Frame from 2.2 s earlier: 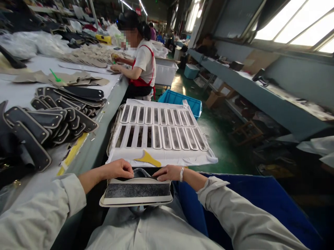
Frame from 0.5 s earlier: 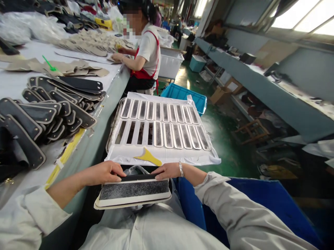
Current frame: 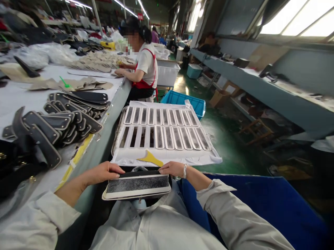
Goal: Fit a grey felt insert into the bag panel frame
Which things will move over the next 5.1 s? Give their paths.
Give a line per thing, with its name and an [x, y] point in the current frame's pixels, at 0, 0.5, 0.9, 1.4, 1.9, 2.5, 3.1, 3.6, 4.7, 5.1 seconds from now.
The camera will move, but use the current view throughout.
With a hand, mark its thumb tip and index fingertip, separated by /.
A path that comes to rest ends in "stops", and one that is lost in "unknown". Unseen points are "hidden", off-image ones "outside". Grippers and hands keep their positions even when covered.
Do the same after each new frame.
black bag with cream-edged grey felt panel: [137, 185] [147, 185] [139, 186] [139, 185] [137, 184] [138, 184] [138, 184] stops
left hand: [119, 177]/[124, 175] [133, 187]/[139, 179] [149, 198]/[151, 193] [150, 193]/[151, 195] [150, 189]/[150, 191] [108, 199]/[109, 200] [108, 194]/[109, 198] [109, 193]/[108, 195] [135, 190]/[134, 194] [134, 189]/[134, 192]
right hand: [160, 172]/[158, 173] [162, 180]/[159, 172] [167, 195]/[165, 196] [167, 191]/[164, 196] [166, 190]/[165, 178] [165, 199]/[157, 192] [163, 197]/[157, 190] [161, 200]/[156, 188] [155, 204]/[153, 189] [147, 199]/[142, 188]

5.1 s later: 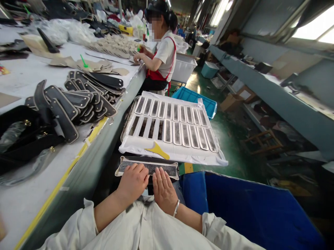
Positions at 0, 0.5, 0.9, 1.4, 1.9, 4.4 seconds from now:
left hand: [147, 174]/[146, 178] [133, 171]/[130, 174] [119, 172]/[120, 174] [123, 174]/[122, 177] [123, 173]/[121, 165] [168, 177]/[172, 163]
right hand: [157, 186]/[154, 175] [144, 183]/[141, 172] [131, 183]/[127, 171] [145, 185]/[140, 173] [152, 188]/[150, 173] [163, 155]/[166, 151]

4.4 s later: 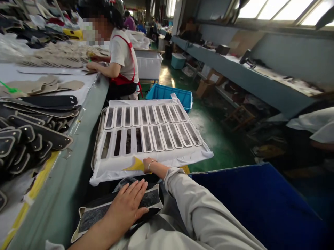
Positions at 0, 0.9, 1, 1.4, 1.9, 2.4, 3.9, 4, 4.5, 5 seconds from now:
yellow forked plastic scraper: [137, 165] [142, 157] [144, 160] [171, 182] [168, 184] [164, 184] [164, 180] [164, 180] [165, 180] [166, 182]
left hand: [146, 207]/[148, 185] [153, 214]/[150, 184] [154, 214]/[151, 184] [153, 210]/[151, 184] [152, 209]/[150, 185] [149, 214]/[149, 187] [152, 173]/[155, 188] [153, 173]/[155, 189] [154, 175]/[155, 187] [155, 178]/[155, 194]
right hand: [143, 171]/[146, 165] [147, 163]/[145, 163] [149, 165]/[148, 167] [171, 178]/[181, 186] [150, 176]/[158, 178] [151, 172]/[158, 178] [149, 175]/[154, 180] [149, 175]/[154, 180] [148, 176]/[153, 180] [150, 176]/[156, 181]

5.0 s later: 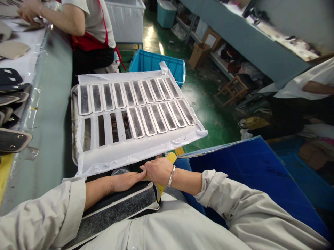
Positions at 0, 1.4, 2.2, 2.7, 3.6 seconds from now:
black bag with cream-edged grey felt panel: [114, 214] [108, 219] [110, 224] stops
yellow forked plastic scraper: [161, 176] [157, 182] [148, 179] [180, 198] [169, 213]
left hand: [147, 172]/[150, 187] [147, 183]/[149, 187] [132, 214]/[130, 191] [158, 207]/[152, 177] [148, 200]/[157, 179]
right hand: [142, 169]/[150, 172] [138, 178]/[143, 174] [134, 168]/[140, 168] [182, 178]/[170, 189] [168, 221]/[170, 209]

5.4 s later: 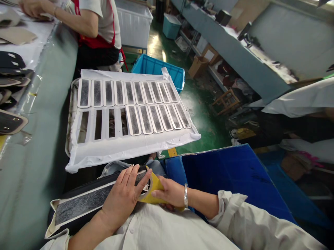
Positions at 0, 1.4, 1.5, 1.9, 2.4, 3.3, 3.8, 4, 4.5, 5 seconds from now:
yellow forked plastic scraper: [156, 191] [154, 191] [155, 190] [149, 189] [157, 194] [170, 160] [167, 150] [168, 155] [169, 167] hidden
left hand: [135, 185]/[151, 171] [130, 191]/[140, 166] [129, 190]/[140, 166] [127, 187]/[142, 167] [128, 190]/[139, 169] [127, 193]/[141, 171] [129, 193]/[136, 170] stops
right hand: [152, 193]/[154, 188] [150, 195]/[150, 187] [150, 193]/[151, 188] [145, 192]/[144, 189] [150, 191]/[152, 192] [161, 158]/[157, 162] [156, 148]/[155, 151] unknown

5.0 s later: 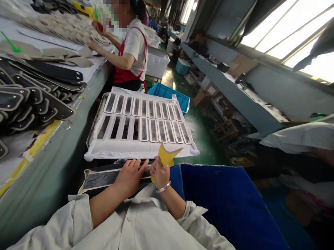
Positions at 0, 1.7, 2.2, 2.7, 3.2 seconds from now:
yellow forked plastic scraper: hidden [157, 154] [134, 168] [108, 167] [88, 165]
left hand: [138, 178]/[148, 160] [138, 188]/[138, 162] [68, 174]/[91, 164] [69, 176]/[94, 167] [64, 175]/[92, 167]

